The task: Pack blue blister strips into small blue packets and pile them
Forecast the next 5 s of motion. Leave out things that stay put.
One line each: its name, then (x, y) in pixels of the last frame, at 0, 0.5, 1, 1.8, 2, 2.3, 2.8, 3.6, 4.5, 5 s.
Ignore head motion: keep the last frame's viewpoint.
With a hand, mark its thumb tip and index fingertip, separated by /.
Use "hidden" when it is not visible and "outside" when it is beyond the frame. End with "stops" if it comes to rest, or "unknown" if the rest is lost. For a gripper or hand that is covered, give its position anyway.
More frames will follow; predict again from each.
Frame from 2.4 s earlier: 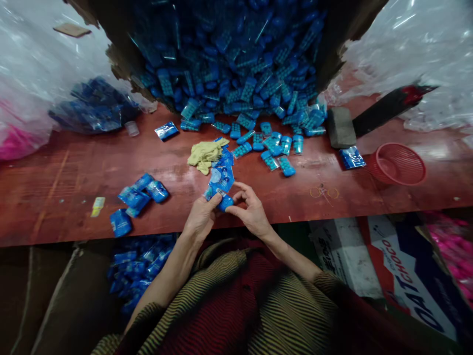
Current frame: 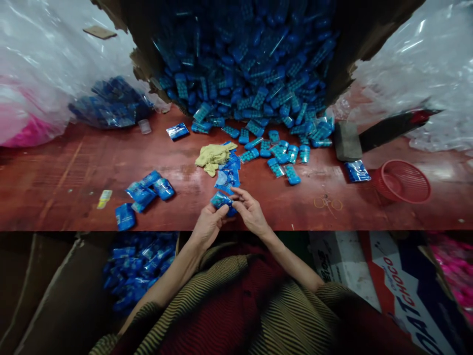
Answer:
filled blue packet: (223, 204) (217, 203) (145, 216) stops
small blue printed packet: hidden hidden hidden (229, 189) (226, 193) (223, 188) (223, 194) (223, 199) (226, 197) (223, 203)
left hand: (230, 206)/(232, 198) (218, 203)/(220, 201) (168, 196)/(153, 184) (224, 205)/(222, 192) (218, 205)/(215, 193) (218, 205)/(216, 194) (223, 198)/(222, 200) (224, 199)/(221, 198) stops
right hand: (232, 203)/(228, 189) (221, 214)/(217, 195) (213, 163)/(217, 146) (233, 199)/(224, 194) (230, 199)/(226, 184) (230, 193)/(227, 191) (228, 198)/(227, 187) (226, 198)/(227, 199) (234, 190)/(228, 198) (227, 195)/(229, 185)

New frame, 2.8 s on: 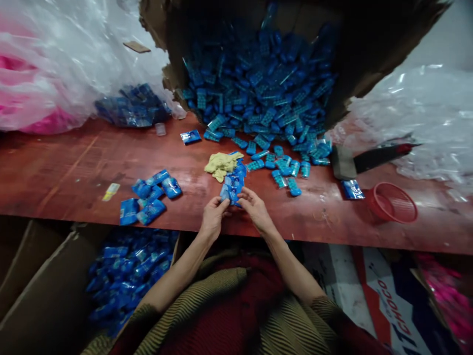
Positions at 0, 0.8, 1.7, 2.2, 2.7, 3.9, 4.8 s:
blue blister strip: (279, 178) (279, 178) (279, 178) (279, 178) (279, 178) (279, 178) (265, 183)
left hand: (231, 200)/(229, 202) (232, 200)/(229, 200) (231, 195)/(230, 197) (230, 198)/(229, 199) (229, 197)/(226, 201) (231, 196)/(227, 200) (222, 197)/(225, 201)
right hand: (235, 200)/(234, 191) (234, 200)/(234, 202) (243, 193)/(236, 200) (236, 197)/(236, 189) (233, 200)/(235, 203) (235, 195)/(235, 205) (262, 189)/(261, 182)

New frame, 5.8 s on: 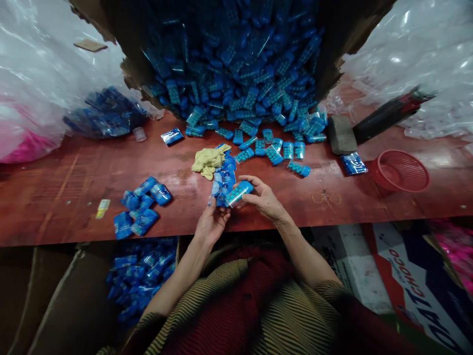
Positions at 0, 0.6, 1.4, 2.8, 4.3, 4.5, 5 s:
blue blister strip: (239, 192) (239, 188) (234, 200) (227, 202) (227, 207) (228, 210) (234, 212)
left hand: (215, 197)/(219, 202) (209, 196)/(215, 202) (216, 196)/(221, 194) (219, 195)/(220, 196) (221, 197)/(226, 195) (224, 199)/(230, 197) (228, 206)/(236, 203)
right hand: (241, 197)/(239, 179) (239, 195)/(245, 179) (235, 212)/(238, 201) (228, 213)/(224, 201) (227, 227)/(231, 182) (226, 233)/(226, 188) (235, 233)/(229, 187)

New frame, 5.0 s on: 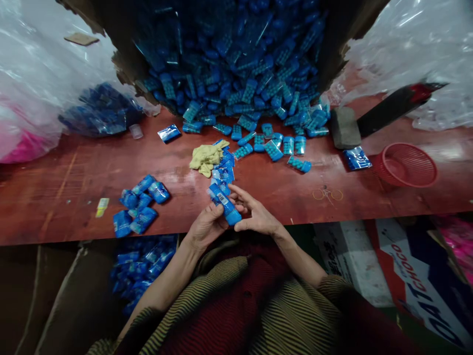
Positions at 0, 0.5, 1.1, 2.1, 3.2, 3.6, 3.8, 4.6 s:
left hand: (225, 205)/(233, 201) (231, 209)/(237, 203) (233, 211)/(239, 206) (233, 200)/(239, 200) (238, 206)/(241, 203) (228, 199)/(238, 199) (229, 201)/(238, 200) (222, 202)/(229, 201)
right hand: (232, 232)/(226, 185) (234, 232)/(225, 187) (236, 234)/(223, 186) (235, 220)/(225, 183) (233, 220)/(225, 189) (229, 216)/(226, 190) (229, 218)/(225, 190) (230, 210)/(221, 198)

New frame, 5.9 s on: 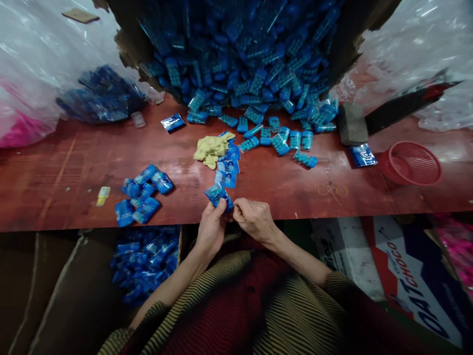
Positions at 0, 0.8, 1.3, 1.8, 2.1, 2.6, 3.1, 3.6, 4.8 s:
small blue printed packet: (219, 198) (217, 195) (209, 192) (160, 188) (125, 185) stops
left hand: (227, 199)/(226, 202) (219, 193)/(227, 194) (212, 194)/(215, 195) unknown
right hand: (239, 205)/(236, 211) (232, 197)/(232, 198) (227, 204)/(226, 204) (232, 194)/(230, 195) (223, 185)/(221, 184) (208, 158)/(206, 144) (229, 183)/(228, 183) (229, 181)/(230, 183) (238, 169)/(238, 173)

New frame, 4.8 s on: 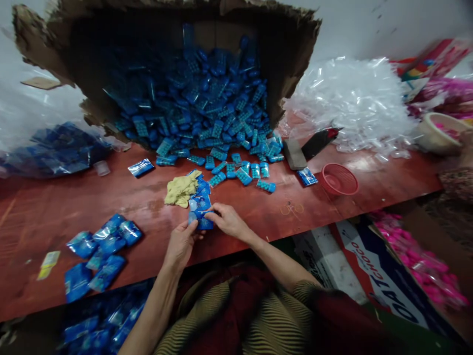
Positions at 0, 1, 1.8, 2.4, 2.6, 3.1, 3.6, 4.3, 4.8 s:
small blue printed packet: (201, 220) (198, 228) (193, 234) (197, 235) (194, 238) (196, 236) (196, 236) (197, 236) (193, 233)
blue blister strip: (243, 177) (243, 177) (243, 177) (243, 177) (243, 177) (220, 202) (221, 212) (214, 234) (214, 237)
left hand: (200, 222)/(201, 221) (198, 227)/(198, 227) (195, 233)/(196, 233) (197, 235)/(197, 232) (194, 235)/(196, 234) (192, 232)/(196, 238) (188, 234)/(193, 241) (187, 233)/(195, 238) (185, 229)/(192, 232)
right hand: (208, 209)/(209, 211) (201, 221)/(204, 228) (197, 229)/(201, 233) (197, 232)/(204, 238) (197, 232)/(204, 240) (215, 210)/(217, 202) (220, 214)/(220, 208) (216, 233)/(212, 227) (215, 234)/(211, 229)

